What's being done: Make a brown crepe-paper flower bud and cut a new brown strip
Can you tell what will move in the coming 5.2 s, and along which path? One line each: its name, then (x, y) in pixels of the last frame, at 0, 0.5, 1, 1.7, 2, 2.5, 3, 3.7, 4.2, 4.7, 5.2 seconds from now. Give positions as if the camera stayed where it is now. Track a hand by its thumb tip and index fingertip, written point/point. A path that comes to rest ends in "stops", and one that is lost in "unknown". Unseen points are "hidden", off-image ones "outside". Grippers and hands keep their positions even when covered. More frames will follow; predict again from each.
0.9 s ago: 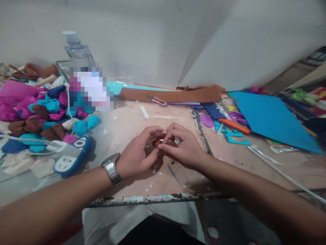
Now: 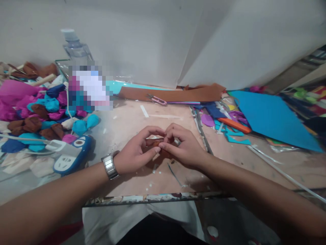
brown crepe-paper flower bud: (159, 146) (161, 149) (158, 147) (158, 140) (158, 136) (150, 121) (151, 125) (152, 129) (151, 128) (152, 125) (153, 125)
left hand: (162, 149)/(165, 135) (159, 146)/(162, 132) (157, 149)/(160, 132) (160, 140)/(157, 129) (160, 137)/(158, 136) (149, 124)/(149, 126) (154, 131)/(152, 132) (157, 136)/(152, 144) (156, 133)/(153, 144) (153, 132)/(155, 142) (151, 129)/(153, 144)
right hand: (159, 144)/(166, 146) (162, 138)/(164, 141) (156, 148)/(162, 145) (159, 145)/(165, 139) (155, 146)/(160, 133) (146, 128)/(152, 125) (149, 132)/(151, 126) (149, 135)/(152, 132) (149, 134)/(151, 132) stops

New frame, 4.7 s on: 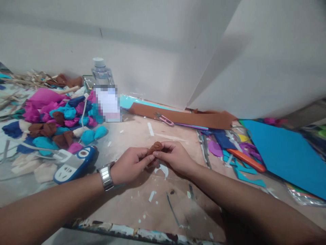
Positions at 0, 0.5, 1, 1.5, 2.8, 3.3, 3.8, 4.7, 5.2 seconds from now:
brown crepe-paper flower bud: (156, 147) (157, 148) (156, 146) (151, 142) (152, 143) (154, 146) (161, 149) (156, 162) (153, 160)
left hand: (156, 155)/(157, 165) (154, 152)/(154, 167) (154, 152)/(152, 163) (155, 147)/(150, 160) (156, 152)/(152, 162) (155, 157)/(153, 166) (155, 155)/(150, 164) (154, 154)/(154, 160) (153, 150)/(151, 158)
right hand: (152, 154)/(152, 153) (152, 156)/(152, 155) (152, 152)/(154, 153) (154, 154)/(151, 152) (153, 153)/(153, 154) (153, 155)/(156, 154) (154, 155)/(159, 137) (153, 154)/(156, 152) (156, 153)/(153, 153)

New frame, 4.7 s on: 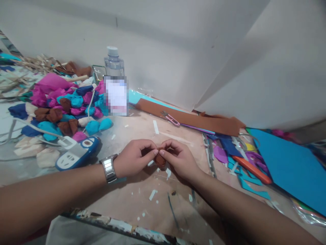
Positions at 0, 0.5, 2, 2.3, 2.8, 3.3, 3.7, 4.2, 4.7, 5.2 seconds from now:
brown crepe-paper flower bud: (160, 160) (157, 158) (158, 159) (158, 159) (158, 159) (154, 156) (154, 152) (152, 150) (150, 147) (150, 148)
left hand: (159, 151)/(158, 158) (158, 148)/(156, 155) (159, 157)/(156, 159) (161, 157)/(157, 160) (161, 152)/(159, 161) (162, 147)/(157, 154) (161, 160)/(162, 148) (162, 156)/(160, 151) (162, 157)/(157, 148) (163, 155)/(158, 148)

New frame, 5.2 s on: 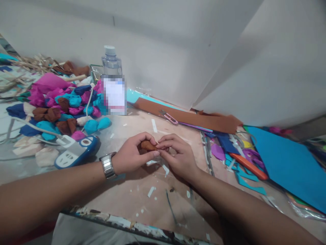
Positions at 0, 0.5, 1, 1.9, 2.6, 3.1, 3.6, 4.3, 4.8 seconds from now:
brown crepe-paper flower bud: (148, 146) (147, 146) (146, 146) (149, 145) (150, 143) (152, 145) (163, 147) (164, 148) (163, 149)
left hand: (160, 152)/(156, 146) (160, 150)/(156, 147) (161, 150)/(157, 149) (160, 150)/(157, 144) (159, 150)/(156, 140) (156, 152)/(159, 134) (156, 148)/(158, 143) (157, 146)/(156, 147) (157, 147)/(155, 147)
right hand: (158, 149)/(156, 148) (156, 149)/(157, 149) (156, 149)/(159, 149) (157, 147)/(158, 149) (156, 147)/(158, 150) (153, 153)/(157, 139) (156, 150)/(161, 142) (156, 149)/(160, 145) (154, 152)/(158, 146)

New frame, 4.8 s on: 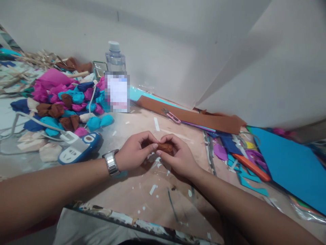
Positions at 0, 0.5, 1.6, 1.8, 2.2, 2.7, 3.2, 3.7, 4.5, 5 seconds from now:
brown crepe-paper flower bud: (166, 148) (168, 145) (167, 147) (168, 147) (168, 149) (168, 149) (169, 148) (169, 146) (170, 146) (173, 146)

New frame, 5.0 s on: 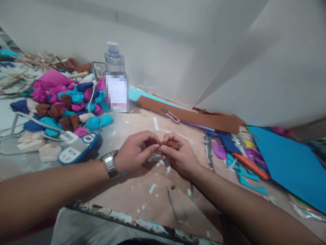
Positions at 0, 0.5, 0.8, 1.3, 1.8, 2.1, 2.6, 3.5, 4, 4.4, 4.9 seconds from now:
brown crepe-paper flower bud: (172, 145) (171, 145) (171, 146) (168, 147) (168, 144) (169, 143) (169, 144) (168, 145) (168, 143) (168, 142) (167, 139)
left hand: (159, 145)/(159, 145) (159, 145)/(159, 148) (160, 146)/(158, 148) (160, 143)/(154, 153) (160, 143)/(156, 149) (159, 142)/(156, 148) (159, 142)/(156, 148) (159, 143)/(156, 149) (159, 143)/(154, 152) (159, 147)/(156, 154) (159, 147)/(158, 152)
right hand: (160, 147)/(163, 142) (160, 148)/(162, 143) (160, 148)/(163, 145) (158, 152)/(159, 144) (158, 148)/(161, 143) (160, 145)/(162, 141) (159, 148)/(164, 139) (157, 150)/(162, 140) (158, 148)/(165, 137) (159, 146)/(165, 135) (159, 146)/(166, 133)

